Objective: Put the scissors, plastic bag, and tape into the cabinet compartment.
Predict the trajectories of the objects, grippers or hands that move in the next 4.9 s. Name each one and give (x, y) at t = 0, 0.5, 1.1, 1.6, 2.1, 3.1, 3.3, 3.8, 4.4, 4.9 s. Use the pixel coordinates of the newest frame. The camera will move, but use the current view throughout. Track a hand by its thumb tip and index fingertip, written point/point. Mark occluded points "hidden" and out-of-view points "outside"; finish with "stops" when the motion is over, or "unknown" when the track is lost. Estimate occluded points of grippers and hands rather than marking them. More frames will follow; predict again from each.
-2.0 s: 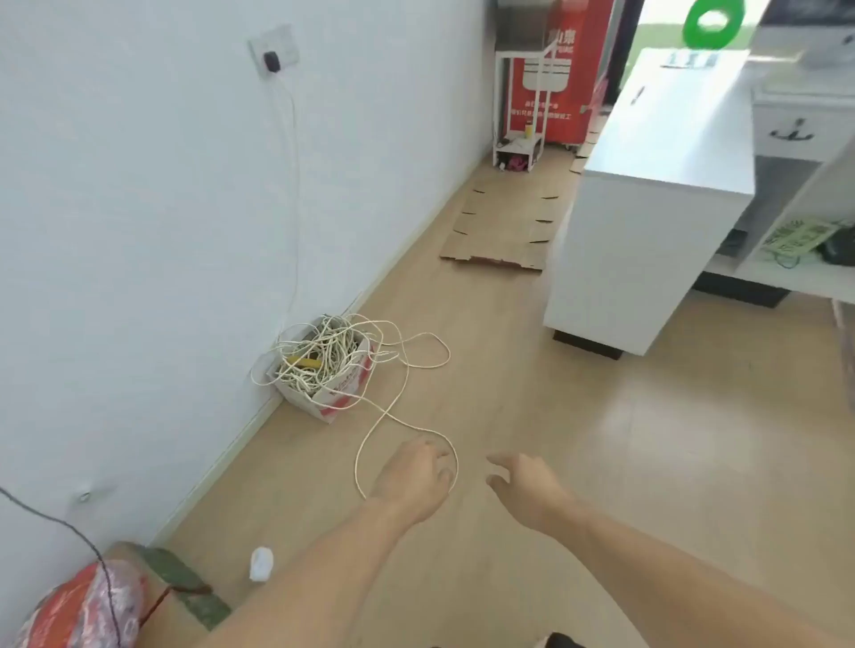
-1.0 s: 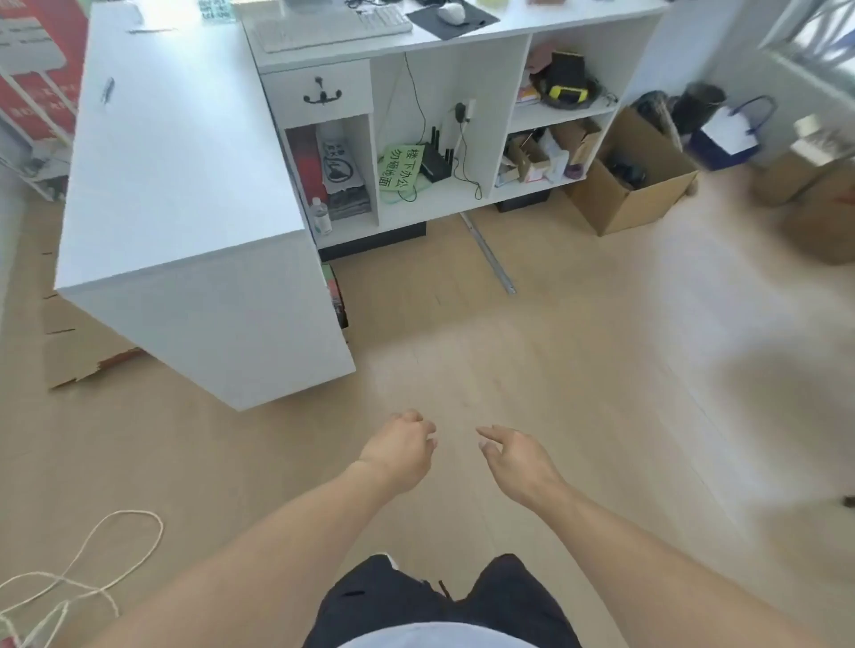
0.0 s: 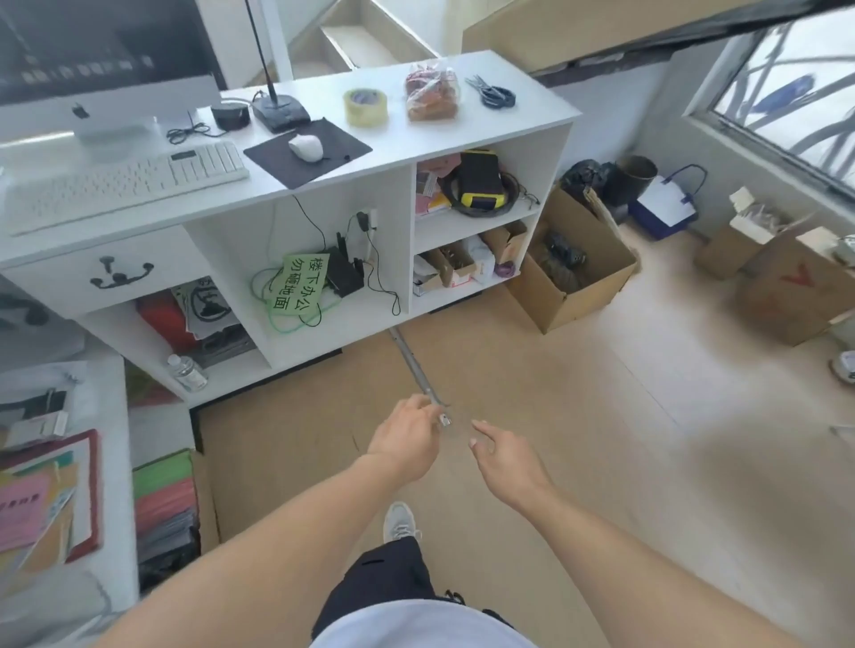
blue-handled scissors: (492, 92) (492, 92) (492, 92) (492, 92) (489, 84) (497, 79) (498, 80) (506, 81) (527, 134) (502, 176)
left hand: (431, 419)/(441, 408) (460, 279)/(466, 276) (481, 177)/(478, 176) (488, 112)/(484, 110) (490, 93)/(485, 94) (491, 97)/(488, 97) (496, 98)/(485, 95) (508, 104)/(497, 101) (520, 169)/(513, 157) (495, 207)/(489, 201)
right hand: (476, 441)/(473, 423) (491, 300)/(489, 295) (496, 182)/(489, 179) (504, 96)/(500, 95) (498, 97)/(501, 93) (504, 96)/(506, 91) (505, 100)/(506, 96) (512, 109)/(510, 108) (525, 172)/(513, 159) (502, 208)/(503, 201)

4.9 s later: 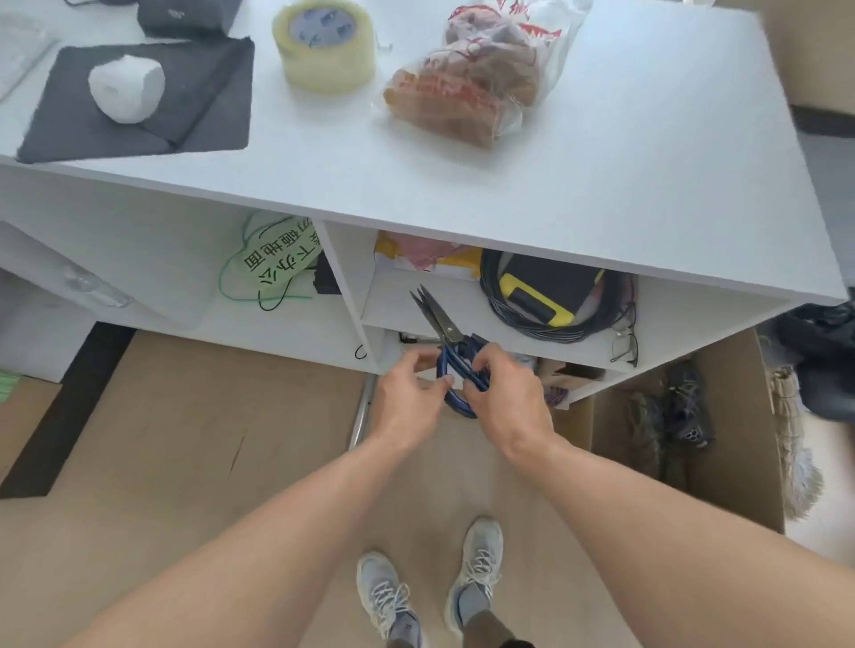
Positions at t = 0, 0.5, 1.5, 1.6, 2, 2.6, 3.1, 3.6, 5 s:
blue-handled scissors: (453, 350) (448, 278) (417, 247) stops
clear plastic bag with red print: (484, 69) (484, 69) (484, 69) (484, 69) (484, 69) (484, 69) (485, 71) (471, 107) (423, 394)
left hand: (452, 375)/(446, 356) (424, 305)/(417, 277) (397, 320)/(398, 281) (399, 319)/(398, 281) (389, 320)/(381, 291) (363, 146)/(354, 113) (456, 71)/(443, 45) (462, 91)/(450, 72) (361, 387)/(360, 345)
right hand: (470, 382)/(478, 372) (457, 294)/(463, 285) unknown

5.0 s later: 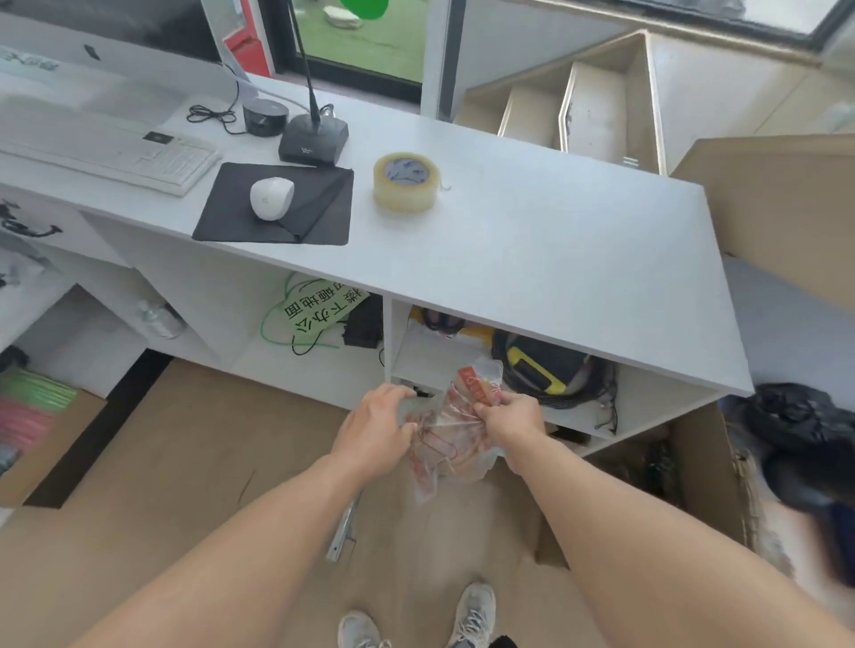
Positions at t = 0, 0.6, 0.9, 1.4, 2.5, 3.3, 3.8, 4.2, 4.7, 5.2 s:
clear plastic bag with red print: (453, 430) (486, 347) (507, 317) (493, 318) (491, 338) stops
roll of clear packing tape: (406, 182) (406, 182) (406, 182) (406, 182) (406, 182) (406, 182) (404, 178) (413, 185) (389, 262) (411, 407)
left hand: (415, 418)/(414, 389) (460, 379)/(459, 357) (472, 362)/(468, 335) (456, 360)/(451, 333) (429, 389)/(426, 359) (377, 229)/(364, 200) (401, 196)/(381, 169) (399, 208)/(377, 180) (394, 302)/(356, 246) (420, 456)/(389, 389)
right hand: (475, 401)/(479, 394) (506, 340)/(511, 336) (511, 327)/(510, 327) (486, 331)/(484, 327) (467, 390)/(471, 358) (418, 227)/(426, 204) (400, 194)/(415, 168) (409, 207)/(423, 198) (382, 301)/(400, 278) (409, 455)/(431, 423)

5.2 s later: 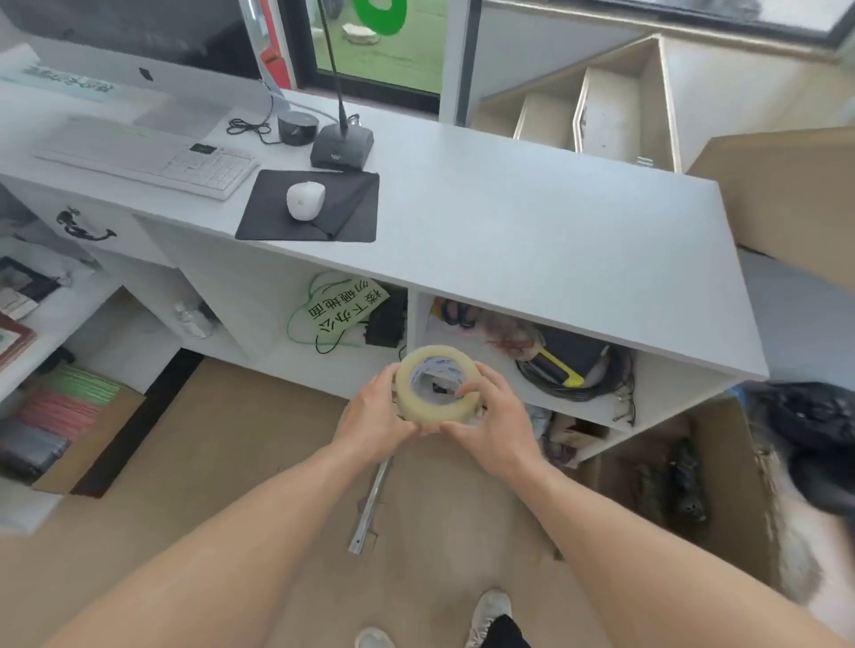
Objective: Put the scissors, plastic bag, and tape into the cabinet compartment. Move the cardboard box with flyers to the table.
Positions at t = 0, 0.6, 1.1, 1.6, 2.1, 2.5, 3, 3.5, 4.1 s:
roll of clear packing tape: (437, 385) (557, 377) (580, 338) (562, 333) stops
left hand: (446, 429)/(416, 369) (525, 406)/(521, 370) (518, 392)/(514, 361) (510, 391)/(505, 363) (464, 419)/(454, 391) (378, 479)/(357, 447) (91, 615)/(59, 589) outside outside
right hand: (435, 429)/(455, 400) (541, 395)/(562, 388) (563, 346)/(583, 343) (548, 349)/(581, 335) (515, 407)/(531, 387) (418, 456)/(431, 428) (128, 564)/(149, 515) outside/(15, 486) outside

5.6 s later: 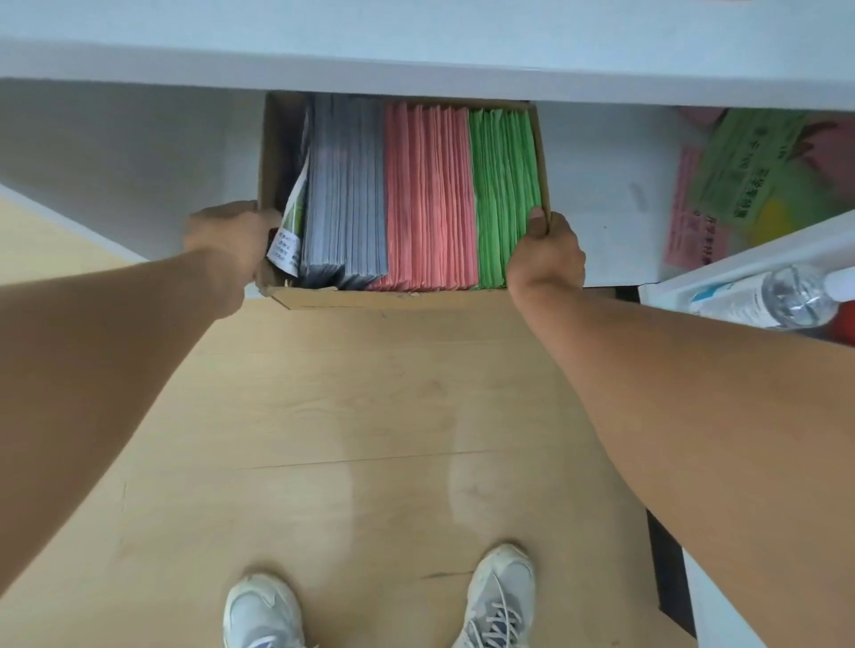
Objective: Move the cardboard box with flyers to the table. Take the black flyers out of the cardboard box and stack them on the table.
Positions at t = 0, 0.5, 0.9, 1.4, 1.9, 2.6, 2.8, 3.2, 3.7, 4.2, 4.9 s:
cardboard box of colored flyers: (405, 198) (400, 227) (434, 414) hidden hidden hidden hidden hidden hidden hidden hidden
stack of black flyers: (290, 200) (296, 225) (271, 413) hidden hidden hidden hidden hidden hidden hidden hidden
left hand: (264, 229)/(278, 226) (258, 268)/(249, 214) (194, 484)/(203, 394) unknown
right hand: (548, 210)/(532, 228) (554, 225)/(541, 229) (657, 440)/(621, 429) unknown

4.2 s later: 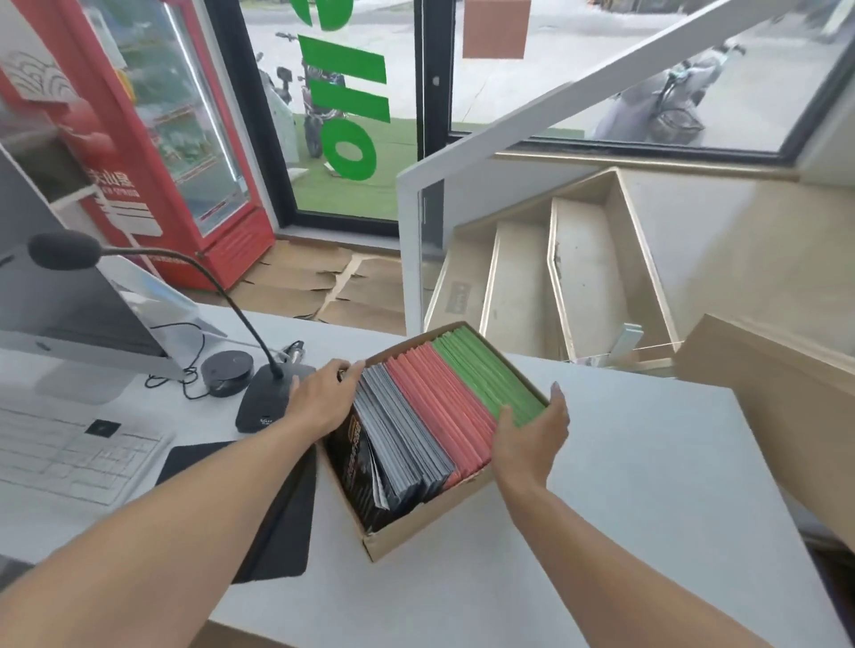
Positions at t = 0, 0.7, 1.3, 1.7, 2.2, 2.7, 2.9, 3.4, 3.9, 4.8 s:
cardboard box of colored flyers: (430, 430) (422, 436) (416, 402) (413, 385) (412, 382) (409, 376) stops
stack of black flyers: (361, 474) (398, 489) (401, 451) (398, 425) (395, 422) (390, 411) (390, 411) (389, 419) (389, 422) (551, 442)
left hand: (360, 360)/(347, 369) (355, 388)/(353, 401) (346, 365)/(348, 373) (349, 344)/(346, 349) (347, 345)/(332, 338) (335, 334)/(335, 330) (337, 340)/(345, 333) (348, 357)/(363, 352) (353, 361)/(364, 353) (537, 438)/(534, 443)
right hand: (510, 410)/(556, 388) (503, 402)/(492, 385) (487, 357)/(483, 337) (487, 340)/(478, 326) (461, 327)/(474, 301) (383, 409)/(378, 383) (381, 411)/(375, 387) (383, 430)/(374, 396) (386, 444)/(373, 399) (593, 443)/(594, 430)

